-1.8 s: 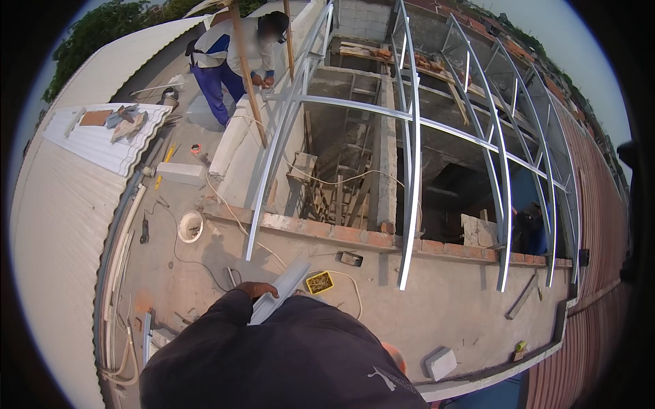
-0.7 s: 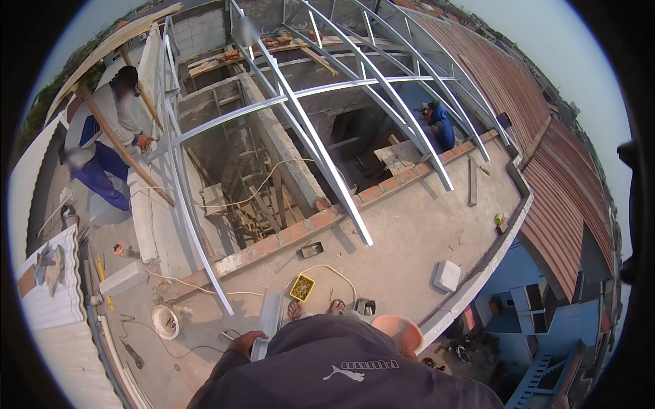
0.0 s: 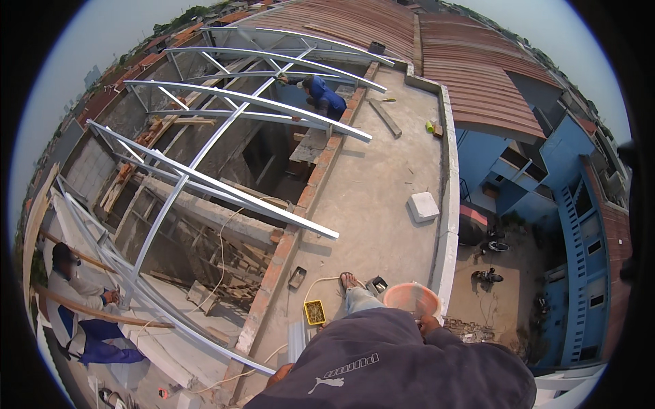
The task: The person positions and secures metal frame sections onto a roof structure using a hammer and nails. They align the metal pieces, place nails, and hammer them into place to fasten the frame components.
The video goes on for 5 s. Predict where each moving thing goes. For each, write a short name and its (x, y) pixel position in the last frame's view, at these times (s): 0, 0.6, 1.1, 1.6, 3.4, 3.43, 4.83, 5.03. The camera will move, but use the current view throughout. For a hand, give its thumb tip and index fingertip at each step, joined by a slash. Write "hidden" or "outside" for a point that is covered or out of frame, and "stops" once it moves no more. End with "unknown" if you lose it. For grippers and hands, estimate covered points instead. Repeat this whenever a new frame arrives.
bundle of short silver metal channels: (297, 348) (291, 326) (303, 328) (319, 330) (320, 332) (320, 332) (320, 322) (320, 324)
orange plastic bucket of fasteners: (412, 305) (394, 262) (384, 240) (378, 229) (382, 241) (383, 241) (383, 237) (384, 235)
left hand: (292, 361)/(294, 357) (299, 330)/(299, 330) (316, 334)/(317, 340) (331, 331)/(333, 336) (335, 346)/(335, 345) (334, 345)/(335, 345) (331, 335)/(335, 339) (332, 334)/(337, 339)
right hand: (417, 326)/(418, 324) (408, 280)/(408, 280) (398, 248)/(398, 248) (397, 237)/(394, 234) (403, 253)/(400, 250) (403, 255)/(400, 251) (399, 243)/(400, 245) (398, 242)/(400, 243)

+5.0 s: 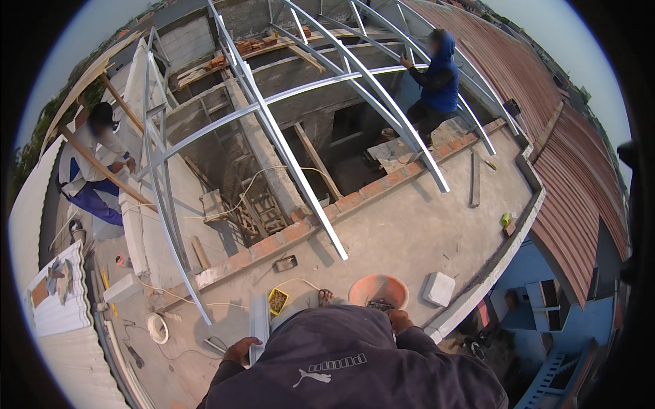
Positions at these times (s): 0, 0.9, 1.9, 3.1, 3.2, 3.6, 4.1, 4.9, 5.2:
bundle of short silver metal channels: (259, 327) hidden hidden hidden hidden hidden hidden (280, 322) (282, 325)
orange plastic bucket of fasteners: (379, 297) (372, 300) (372, 280) (371, 244) (371, 244) (371, 245) (371, 244) (371, 240) (369, 237)
right hand: (384, 313)/(385, 315) (379, 318)/(378, 320) (375, 294)/(375, 293) (382, 255)/(381, 256) (384, 255)/(383, 257) (385, 261)/(383, 261) (384, 258)/(384, 258) (391, 261)/(384, 257) (393, 261)/(384, 254)

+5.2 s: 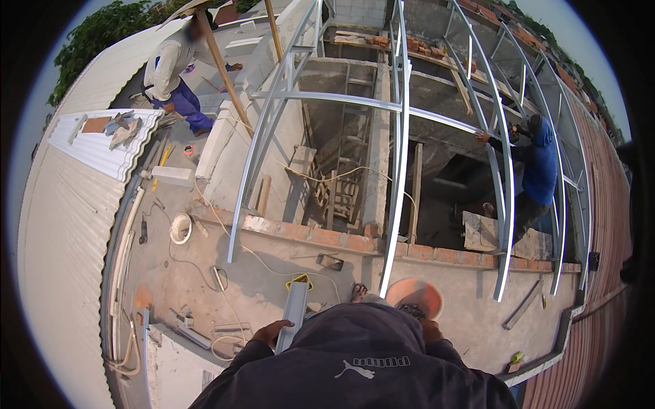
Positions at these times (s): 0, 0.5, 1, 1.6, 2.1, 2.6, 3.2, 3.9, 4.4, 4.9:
bundle of short silver metal channels: (292, 317) (298, 304) (312, 273) (308, 275) (286, 251) (286, 225) (324, 150) (341, 104) (343, 74) (346, 68)
orange plastic bucket of fasteners: (416, 301) (415, 305) (413, 313) (417, 322) (426, 290) (433, 245) (445, 180) (444, 159) (444, 125) (445, 104)
left hand: (292, 325)/(294, 331) (297, 318)/(299, 320) (310, 291)/(307, 296) (304, 283)/(301, 292) (283, 256)/(282, 265) (283, 237)/(284, 240) (325, 156)/(321, 168) (340, 103)/(333, 115) (343, 72)/(338, 79) (346, 69)/(343, 74)
right hand: (417, 334)/(415, 323) (413, 329)/(413, 325) (413, 330)/(410, 332) (415, 336)/(414, 337) (429, 308)/(426, 310) (441, 262)/(436, 263) (446, 195)/(449, 195) (446, 167)/(444, 169) (447, 132)/(446, 134) (447, 111)/(447, 112)

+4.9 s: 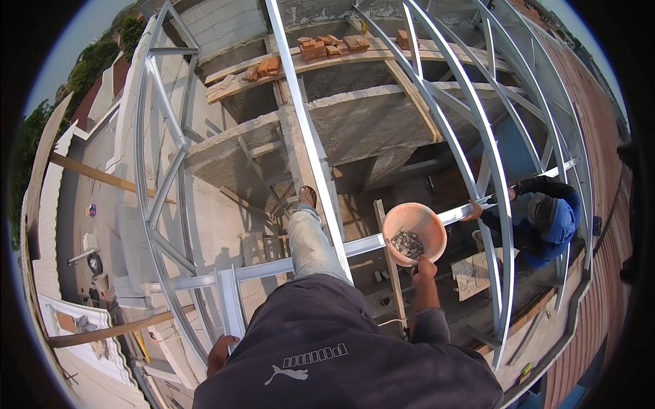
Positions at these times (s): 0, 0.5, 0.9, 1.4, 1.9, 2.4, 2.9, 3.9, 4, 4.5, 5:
bundle of short silver metal channels: (231, 312) (205, 174) (206, 144) (218, 108) (263, 29) (269, 10) (272, 20) (275, 3) (276, 2) outside outside
orange plastic bucket of fasteners: (413, 234) (389, 210) (368, 204) (368, 201) (372, 156) (347, 97) (328, 89) (328, 45) (329, 41) (330, 33) (323, 33)
left hand: (236, 343)/(237, 332) (194, 187)/(200, 179) (195, 156)/(201, 151) (206, 117)/(212, 114) (253, 30)/(258, 35) (265, 7)/(269, 16) (272, 17)/(274, 25) (267, 2)/(273, 10) (268, 1)/(275, 8) outside/(280, 3) outside/(280, 4)
right hand: (420, 256)/(420, 258) (387, 240)/(386, 245) (365, 239)/(363, 243) (362, 236)/(358, 240) (359, 196)/(357, 199) (343, 135)/(343, 138) (326, 122)/(325, 126) (331, 68)/(331, 71) (332, 62)/(332, 65) (337, 48)/(337, 50) (334, 42)/(334, 43)

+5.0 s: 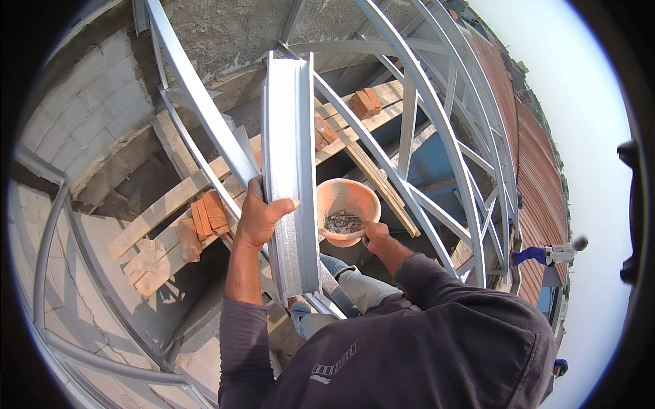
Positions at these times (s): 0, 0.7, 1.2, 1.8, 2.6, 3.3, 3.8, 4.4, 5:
bundle of short silver metal channels: (291, 179) (224, 148) (182, 164) (195, 168) (188, 198) (188, 203) (222, 170) (202, 176) (225, 168)
orange plastic bucket of fasteners: (346, 212) (329, 147) (328, 125) stops
left hand: (292, 201)/(272, 179) (257, 197)/(231, 189) (234, 207)/(211, 213) (229, 217)/(208, 216) (231, 209)/(208, 228) (256, 248)/(223, 243) (246, 202)/(222, 196) (208, 191)/(211, 195) (231, 163)/(222, 175)
right hand: (363, 225)/(364, 226) (335, 158)/(334, 164) (324, 150)/(323, 148) (235, 187)/(223, 190) (241, 210)/(233, 195) (244, 212)/(237, 200) (241, 200)/(239, 191) (428, 207)/(430, 213) (453, 178)/(459, 172)

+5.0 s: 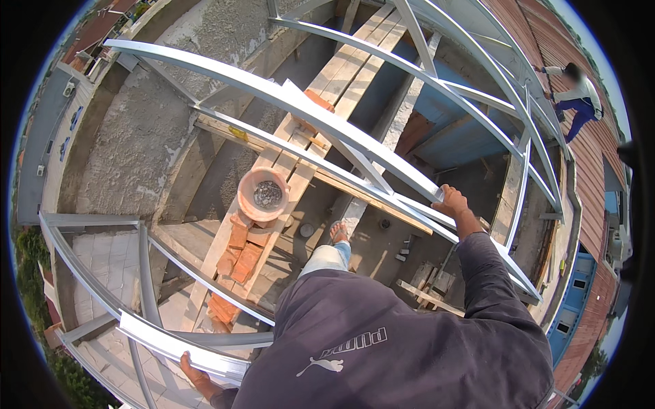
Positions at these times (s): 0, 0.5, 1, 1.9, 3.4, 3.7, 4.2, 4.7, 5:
bundle of short silver metal channels: (184, 350) (211, 258) (252, 246) (259, 193) (232, 82) (247, 84) (248, 78) (242, 77) (244, 74)
left hand: (183, 352)/(188, 347) (211, 270)/(208, 260) (258, 261)/(255, 250) (266, 215)/(254, 196) (239, 71)/(200, 77) (244, 74)/(209, 73) (237, 78)/(214, 66) (235, 82)/(217, 74) (237, 83)/(218, 75)
right hand: (433, 205)/(444, 186) (431, 203)/(439, 196) (426, 202)/(435, 195) (427, 206)/(435, 194) (427, 214)/(432, 199) (431, 210)/(435, 195) (431, 210)/(436, 195) (430, 214)/(436, 200) (430, 216)/(439, 205)

